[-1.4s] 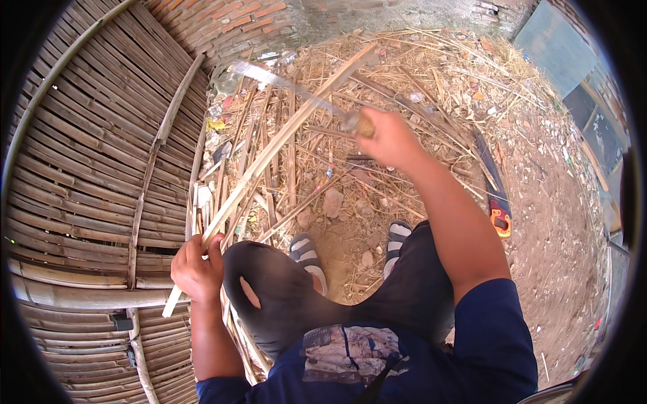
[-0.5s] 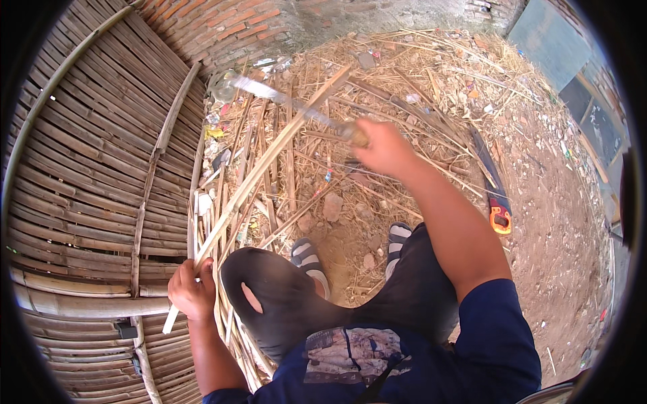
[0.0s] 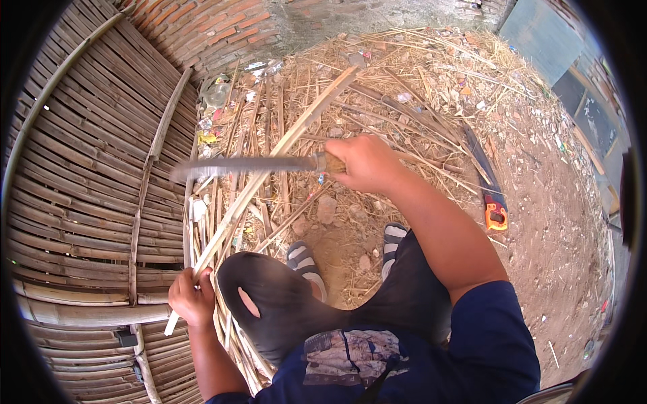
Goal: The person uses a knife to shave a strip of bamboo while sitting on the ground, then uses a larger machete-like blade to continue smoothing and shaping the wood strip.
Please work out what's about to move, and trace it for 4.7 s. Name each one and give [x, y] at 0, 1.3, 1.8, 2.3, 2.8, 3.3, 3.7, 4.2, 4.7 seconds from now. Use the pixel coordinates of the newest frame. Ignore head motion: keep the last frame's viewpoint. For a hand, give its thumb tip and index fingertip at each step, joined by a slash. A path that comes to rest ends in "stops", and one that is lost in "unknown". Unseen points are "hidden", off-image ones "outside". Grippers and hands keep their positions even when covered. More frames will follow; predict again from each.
bamboo strip: [255, 182] [248, 221] [253, 201] [227, 213] [200, 204] [203, 199] [213, 197] stops
machete with wooden handle: [275, 164] [338, 87] [259, 166] [272, 144] [285, 132] [267, 166] [262, 198] [244, 200] [263, 197]
left hand: [206, 269]/[191, 273] [202, 247]/[194, 250] [229, 216]/[205, 209] [118, 294]/[125, 242] [92, 247]/[132, 206] [125, 200]/[158, 200] [135, 192]/[154, 198] [136, 194]/[155, 203] [140, 192]/[157, 203]
right hand: [341, 160]/[338, 150] [353, 136]/[356, 124] [312, 193]/[313, 177] [312, 191]/[313, 174] [318, 175]/[326, 166] [286, 203]/[297, 194] [286, 230]/[289, 217] [274, 227]/[277, 216] [285, 226]/[288, 214]

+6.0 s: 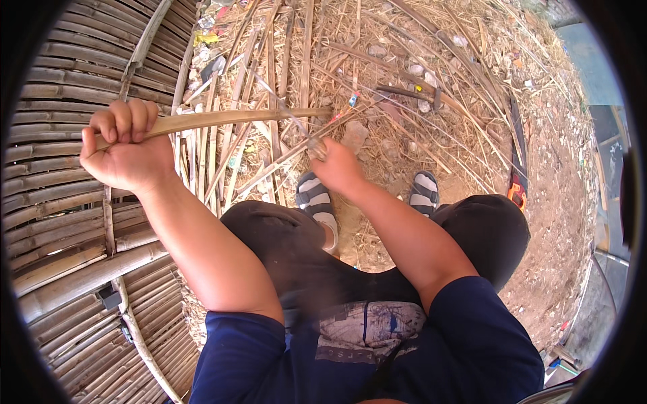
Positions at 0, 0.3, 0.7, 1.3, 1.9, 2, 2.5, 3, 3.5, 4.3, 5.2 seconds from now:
bamboo strip: [220, 118] [227, 115] [225, 116] [225, 118] [221, 119] [222, 119] [227, 117] [226, 118] [223, 121] [214, 138] [210, 136]
machete with wooden handle: [288, 112] [290, 117] [258, 121] [285, 117] [282, 121] [253, 126] [289, 122] [317, 128] [330, 128] [303, 138] [300, 130]
left hand: [91, 129]/[112, 140] [91, 128]/[114, 141] [87, 131]/[109, 141] [87, 132]/[108, 141] [86, 133]/[108, 142] [86, 135]/[108, 145] [86, 133]/[105, 144] [88, 138]/[102, 147] [86, 145]/[100, 158] [77, 164]/[90, 172] [76, 162]/[93, 176]
right hand: [313, 161]/[318, 148] [312, 164]/[317, 147] [300, 168]/[303, 152] [299, 168]/[304, 159] [312, 171]/[316, 159] [298, 171]/[301, 157] [315, 172]/[320, 161] [335, 172]/[341, 162] [345, 170]/[352, 164] [326, 180]/[336, 171] [315, 170]/[320, 159]

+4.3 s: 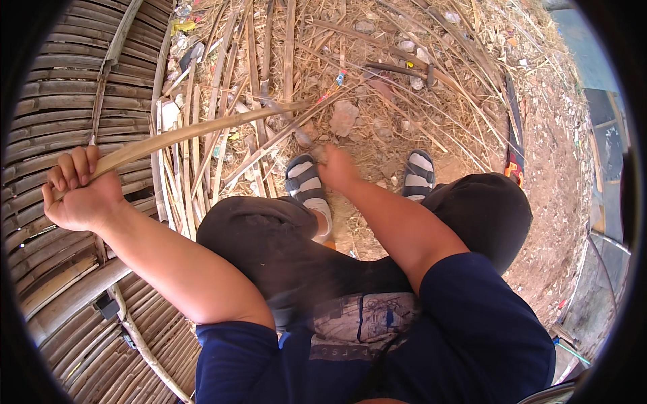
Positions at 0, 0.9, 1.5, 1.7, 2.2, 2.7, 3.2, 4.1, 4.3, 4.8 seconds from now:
bamboo strip: [190, 131] [184, 130] [184, 125] [182, 127] [185, 126] [186, 122] [175, 151] [172, 157] [172, 163] [175, 163]
machete with wooden handle: [288, 121] [285, 114] [283, 116] [207, 128] [217, 129] [251, 119] [307, 120] [257, 135] [292, 128] [294, 129]
right hand: [316, 165]/[326, 154] [303, 155]/[308, 142] [300, 154]/[304, 140] [263, 165]/[262, 148] [266, 167]/[265, 147] [276, 160]/[277, 143] [322, 163]/[328, 151] [294, 172]/[299, 159] [314, 168]/[322, 159] [305, 168]/[311, 166]

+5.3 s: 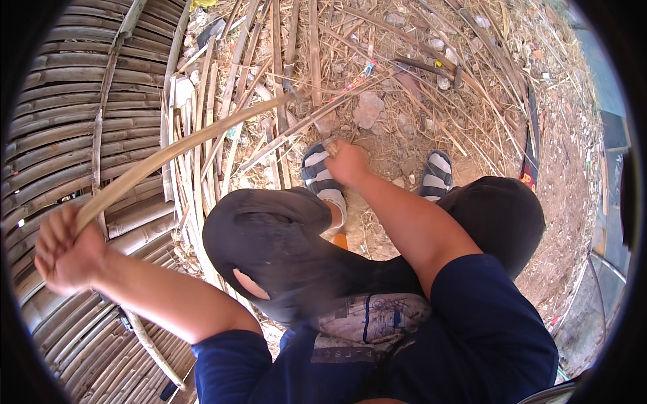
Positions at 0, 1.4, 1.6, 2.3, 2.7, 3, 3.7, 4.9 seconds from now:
bamboo strip: [180, 146] [233, 88] [223, 79] [228, 81] [218, 102] [225, 97] [212, 100] [214, 100]
machete with wooden handle: [309, 116] [325, 75] [263, 73] [317, 89] [245, 79] [319, 91] [276, 91] [237, 98]
left hand: [43, 252]/[55, 261] [71, 148]/[88, 148] [55, 143]/[82, 149] [40, 151]/[73, 159] [20, 199]/[58, 205] [28, 170]/[69, 177] [35, 154]/[67, 164] [42, 149]/[64, 155]
right hand: [329, 157]/[337, 150] [328, 129]/[333, 118] [301, 128]/[303, 114] [331, 134]/[335, 119] [302, 131]/[301, 116] [335, 138]/[338, 130] [304, 142]/[307, 128] [293, 148]/[296, 129]

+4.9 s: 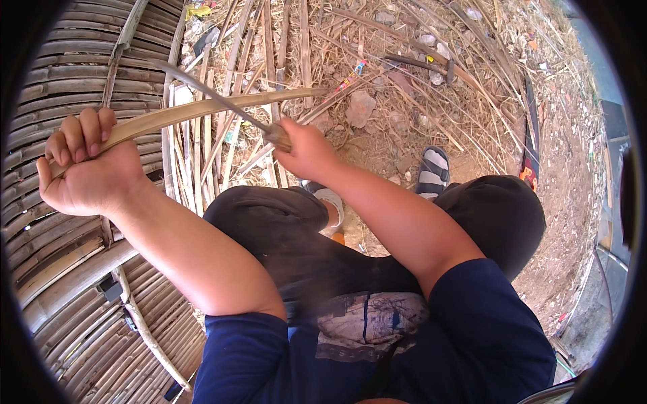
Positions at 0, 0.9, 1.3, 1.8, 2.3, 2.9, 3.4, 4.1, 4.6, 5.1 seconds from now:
bamboo strip: [200, 107] [198, 112] [200, 109] [198, 111] [193, 116] [197, 123] [197, 122] [195, 112] [193, 115] [197, 119]
machete with wooden handle: [228, 104] [309, 103] [293, 104] [244, 85] [246, 91] [293, 95] [297, 93] [277, 92] [302, 100] [301, 107]
left hand: [48, 156]/[68, 161] [55, 163]/[69, 162] [51, 160]/[67, 164] [40, 182]/[63, 190] [26, 220]/[58, 195] [46, 270]/[71, 218] [45, 267]/[71, 216] [18, 205]/[60, 187] [23, 167]/[58, 171] [33, 167]/[59, 170]
right hand: [283, 149]/[287, 131] [315, 147]/[321, 138] [303, 143]/[309, 131] [270, 132]/[282, 119] [283, 142]/[287, 128] [311, 139]/[313, 133] [316, 135]/[319, 125] [296, 140]/[300, 128] [312, 143]/[316, 130] [313, 148]/[316, 135]

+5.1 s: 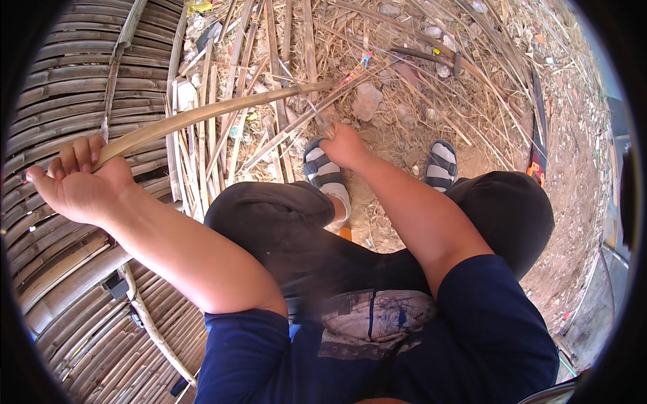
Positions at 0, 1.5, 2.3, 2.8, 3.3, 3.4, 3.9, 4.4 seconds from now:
bamboo strip: [200, 114] [201, 108] [203, 116] [199, 111] [188, 117] [187, 115] [186, 119] [164, 132]
machete with wooden handle: [307, 100] [251, 88] [264, 105] [289, 95] [237, 90] [202, 94] [197, 106] [202, 88]
left hand: [33, 169]/[60, 171] [22, 195]/[58, 172] [37, 185]/[64, 173] [23, 192]/[62, 183] [24, 207]/[66, 188] [23, 203]/[67, 184] [24, 205]/[72, 183] [23, 207]/[74, 170]
right hand: [319, 142]/[322, 129] [285, 142]/[290, 128] [292, 151]/[295, 134] [303, 139]/[309, 126] [276, 140]/[281, 126] [262, 147]/[265, 130] [262, 151]/[262, 127] [269, 152]/[271, 124]

